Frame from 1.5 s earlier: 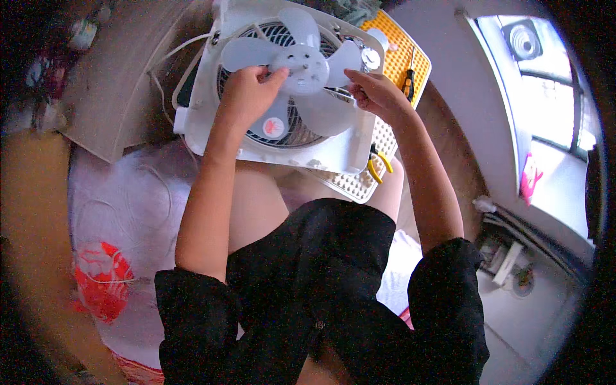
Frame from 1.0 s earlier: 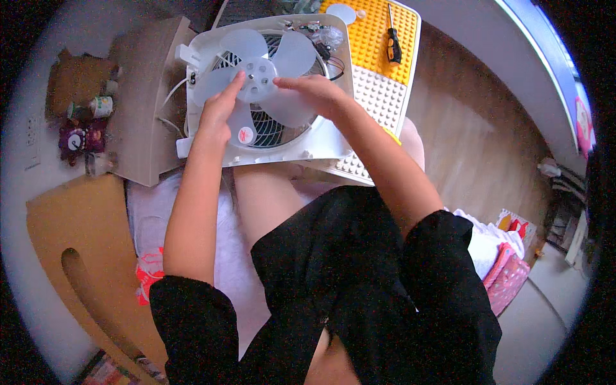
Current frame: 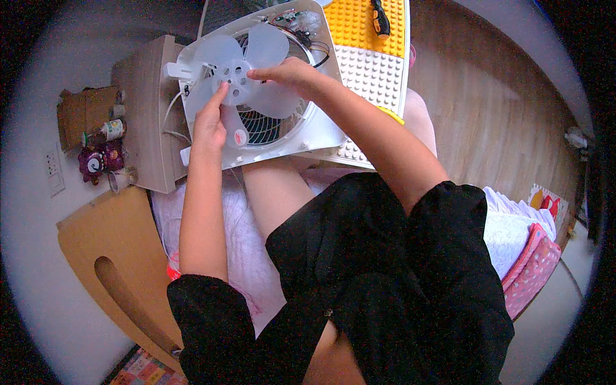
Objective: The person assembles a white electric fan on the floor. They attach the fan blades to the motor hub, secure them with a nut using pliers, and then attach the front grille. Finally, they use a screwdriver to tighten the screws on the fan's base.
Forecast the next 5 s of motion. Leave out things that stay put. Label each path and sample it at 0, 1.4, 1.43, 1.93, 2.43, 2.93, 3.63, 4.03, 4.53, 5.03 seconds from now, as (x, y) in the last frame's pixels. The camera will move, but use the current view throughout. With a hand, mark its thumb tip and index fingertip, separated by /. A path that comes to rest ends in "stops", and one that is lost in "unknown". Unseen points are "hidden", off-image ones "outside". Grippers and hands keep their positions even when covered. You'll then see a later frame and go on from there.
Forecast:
small white plastic cap: outside outside outside outside outside (296, 28) (234, 88) (239, 76) (239, 76) (266, 20)
left hand: (225, 84)/(223, 81) (238, 82)/(240, 90) (239, 82)/(241, 90) (242, 90)/(241, 99) (285, 186)/(286, 174) (317, 180)/(311, 173) (302, 125)/(302, 119) (351, 145)/(342, 139) stops
right hand: (246, 76)/(264, 80) (255, 77)/(290, 76) (255, 77)/(290, 77) (277, 59)/(293, 67) outside (301, 36)/(303, 22) (257, 95)/(245, 79) (256, 78)/(246, 68) (254, 79)/(250, 68) (286, 26)/(282, 14)

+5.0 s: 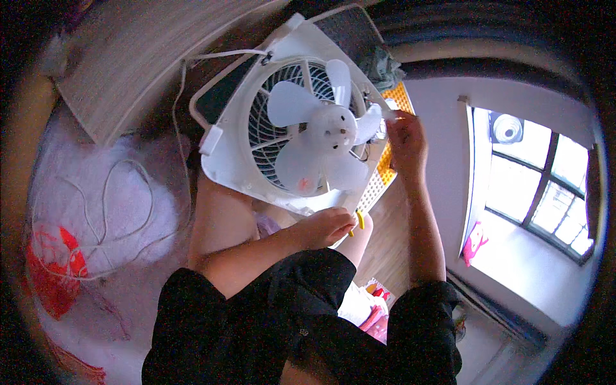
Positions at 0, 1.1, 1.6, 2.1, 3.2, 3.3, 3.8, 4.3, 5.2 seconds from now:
small white plastic cap: (390, 116) hidden (401, 126) stops
small metal nut: hidden hidden (384, 178) (360, 179) (343, 135) (342, 134) (342, 134) (339, 133) hidden
left hand: (351, 232)/(352, 226) (339, 252)/(341, 249) (367, 197)/(367, 188) (351, 187)/(355, 176) (330, 154)/(333, 133) (329, 151)/(335, 132) (334, 149)/(336, 133) (334, 149)/(332, 135) (332, 147)/(329, 131)
right hand: (386, 128)/(392, 118) (406, 131)/(403, 124) (386, 185)/(393, 166) (362, 183)/(362, 171) (347, 144)/(347, 133) (347, 143)/(346, 131) (345, 139)/(349, 135) (340, 141)/(347, 135) (338, 140)/(344, 138)

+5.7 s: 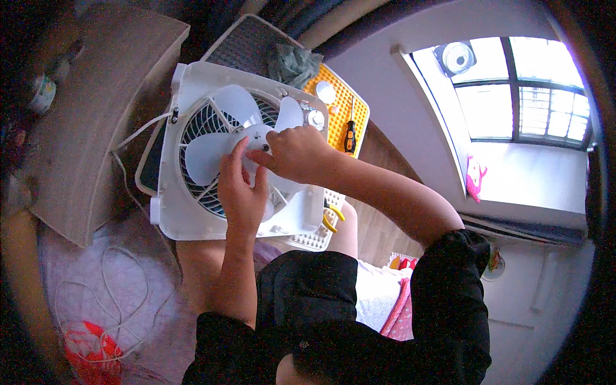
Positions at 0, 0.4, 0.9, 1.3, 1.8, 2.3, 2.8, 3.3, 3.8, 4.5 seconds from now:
left hand: (265, 164)/(248, 140) (267, 165)/(252, 141) (269, 161)/(253, 140) (269, 163)/(253, 140) (270, 162)/(253, 139) (272, 162)/(255, 140) (273, 161)/(257, 140) (273, 162)/(258, 143) (268, 163)/(256, 146) (229, 212)/(228, 205)
right hand: (259, 159)/(280, 148) (271, 156)/(276, 142) (274, 152)/(280, 145) (279, 153)/(279, 143) (282, 153)/(285, 146) (281, 151)/(273, 141) (286, 149)/(276, 140) (288, 150)/(286, 144) (276, 148)/(280, 152) (328, 227)/(331, 221)

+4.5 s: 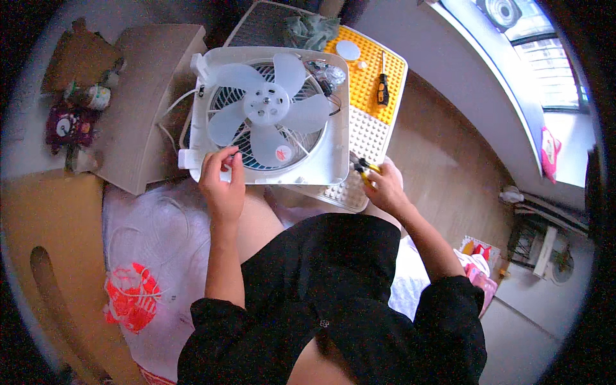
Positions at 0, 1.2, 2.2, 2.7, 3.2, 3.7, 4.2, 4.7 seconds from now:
yellow-handled pliers: (363, 167) (301, 119) (295, 121) (295, 115) (295, 115) (293, 115) (295, 108) (294, 108)
left hand: (238, 157)/(236, 150) (236, 134)/(236, 128) (244, 131)/(244, 124) (262, 129)/(262, 121) (270, 125)/(251, 107) (275, 127)/(247, 101) (272, 129)/(247, 88) (272, 131)/(248, 90)
right hand: (368, 186)/(372, 179) (323, 148)/(318, 133) (313, 151)/(310, 139) (317, 144)/(312, 123) (316, 144)/(309, 123) (311, 138)/(310, 108) (316, 131)/(307, 99) (311, 127)/(305, 98)

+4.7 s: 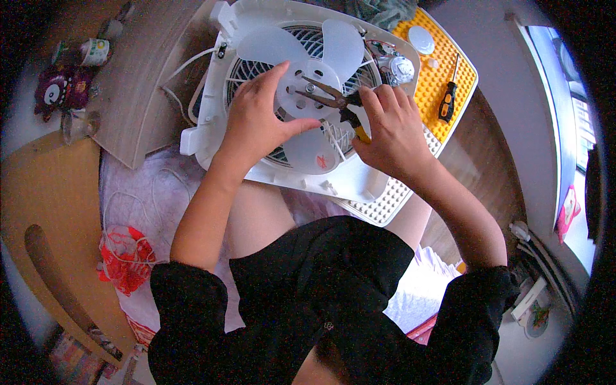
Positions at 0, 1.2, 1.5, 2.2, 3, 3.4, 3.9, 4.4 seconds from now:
yellow-handled pliers: (346, 104) (336, 111) (329, 111) (408, 155) stops
left hand: (309, 123)/(288, 63) (308, 115)/(277, 70) (306, 111)/(277, 65) (311, 82)/(285, 80) (296, 90)/(281, 83) (292, 92)/(282, 83) (271, 90)/(264, 81) (242, 212)/(238, 208)
right hand: (360, 131)/(363, 95) (342, 145)/(357, 116) (332, 140)/(350, 121) (399, 169)/(412, 162) (362, 90)/(385, 90) (348, 81)/(363, 83) (345, 83)/(354, 65) (329, 88)/(320, 78)

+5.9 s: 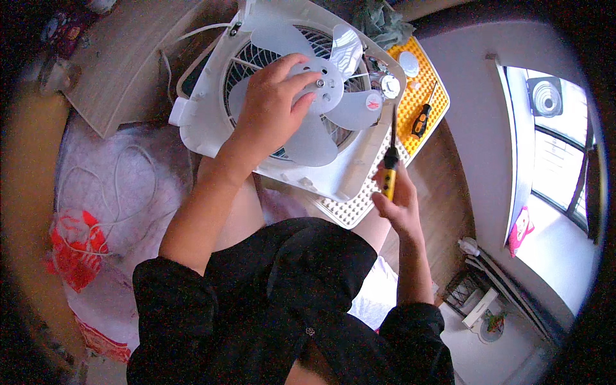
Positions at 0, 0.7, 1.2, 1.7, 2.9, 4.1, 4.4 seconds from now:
yellow-handled pliers: (391, 158) (346, 118) (345, 110) (346, 108) (345, 107) (339, 106) (347, 96)
left hand: (308, 97)/(312, 72) (299, 110)/(296, 76) (299, 110)/(299, 77) (306, 95)/(320, 71) (258, 72)/(263, 38) (215, 122)/(206, 99) (295, 111)/(294, 66)
right hand: (372, 196)/(376, 173) (348, 159)/(352, 138) (353, 150)/(354, 128) (363, 149)/(367, 106) (360, 146)/(363, 97) (338, 145)/(351, 101) (361, 136)/(364, 87)

